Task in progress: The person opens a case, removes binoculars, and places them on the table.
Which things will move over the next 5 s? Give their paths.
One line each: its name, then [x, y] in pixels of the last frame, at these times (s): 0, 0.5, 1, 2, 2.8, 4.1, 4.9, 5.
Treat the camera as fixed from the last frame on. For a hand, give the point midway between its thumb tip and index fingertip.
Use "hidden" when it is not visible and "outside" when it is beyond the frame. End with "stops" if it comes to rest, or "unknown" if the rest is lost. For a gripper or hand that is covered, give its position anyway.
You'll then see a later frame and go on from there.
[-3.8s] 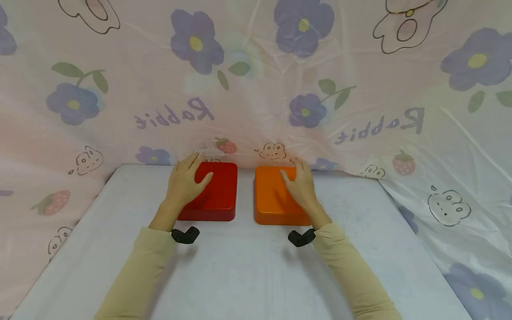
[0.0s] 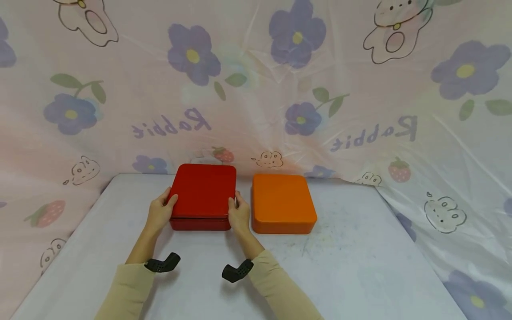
red square case lid: [204, 189] [199, 187] [196, 190] [188, 200] [177, 208] [165, 226] [158, 239] [157, 240]
left hand: [172, 191] [167, 188] [163, 191] [153, 203] [142, 214] [125, 228] [116, 237] [114, 237]
right hand: [235, 195] [232, 192] [228, 197] [222, 207] [215, 214] [203, 233] [198, 241] [198, 243]

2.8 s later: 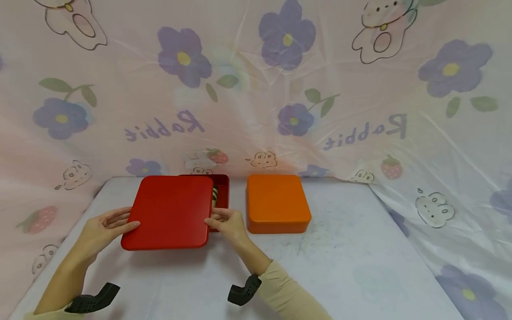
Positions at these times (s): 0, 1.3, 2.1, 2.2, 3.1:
red square case lid: [170, 211] [158, 229] [151, 241] [151, 242] [136, 257]
left hand: [135, 217] [118, 232] [109, 241] [107, 241] [93, 253]
right hand: [208, 216] [197, 234] [193, 243] [192, 244] [180, 263]

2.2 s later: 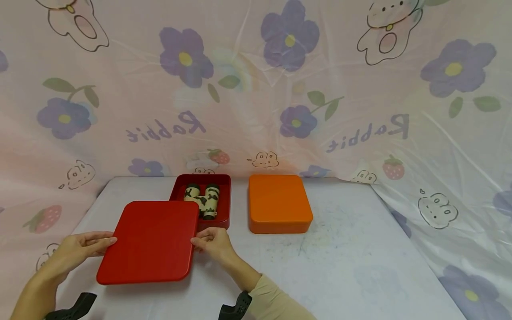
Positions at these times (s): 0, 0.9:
red square case lid: [152, 240] [138, 255]
left hand: [109, 239] [95, 251]
right hand: [193, 243] [180, 261]

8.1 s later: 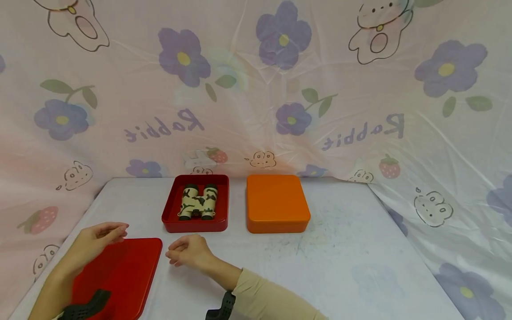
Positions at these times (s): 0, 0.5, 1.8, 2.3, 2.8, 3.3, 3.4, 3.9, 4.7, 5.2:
left hand: [123, 229] [140, 219] [166, 196] [173, 191] [177, 189] [180, 189] [181, 189] [180, 191] [183, 195] [184, 196]
right hand: [166, 256] [171, 241] [204, 202] [208, 198] [211, 192] [213, 193] [212, 193] [211, 195] stops

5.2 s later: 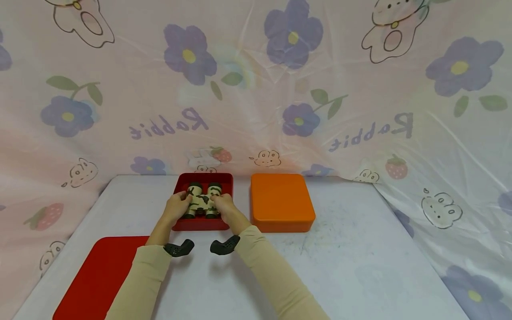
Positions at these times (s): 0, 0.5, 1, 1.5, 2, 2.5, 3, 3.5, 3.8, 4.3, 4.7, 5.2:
camouflage binoculars: [203, 201] [203, 201] [203, 200] [202, 198] [202, 196] [202, 192] [200, 190] [203, 188] [202, 190] [201, 193] [200, 198] [200, 203]
left hand: [189, 194] [189, 195] [189, 194] [188, 191] [188, 188] [188, 185] [186, 182] [188, 181] [187, 181] [185, 185] [184, 189] [184, 195]
right hand: [215, 197] [215, 198] [214, 198] [214, 194] [216, 191] [217, 189] [218, 188] [220, 185] [220, 187] [220, 191] [220, 196] [221, 202]

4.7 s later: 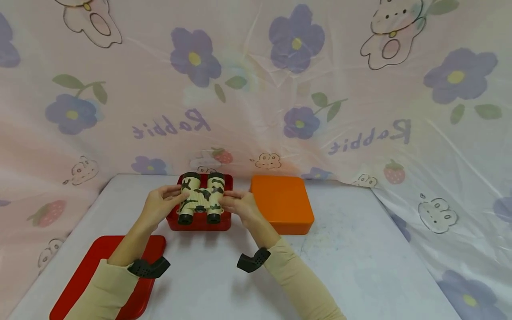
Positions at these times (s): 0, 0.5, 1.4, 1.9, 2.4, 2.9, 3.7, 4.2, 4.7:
camouflage binoculars: [202, 197] [202, 203] [200, 214] [199, 219] [198, 227] [198, 235] [197, 246] [198, 253] [196, 260]
left hand: [185, 189] [185, 194] [180, 206] [179, 212] [177, 219] [177, 226] [177, 238] [178, 245] [178, 250]
right hand: [221, 196] [222, 202] [221, 212] [221, 217] [219, 225] [219, 233] [219, 244] [219, 252] [218, 259]

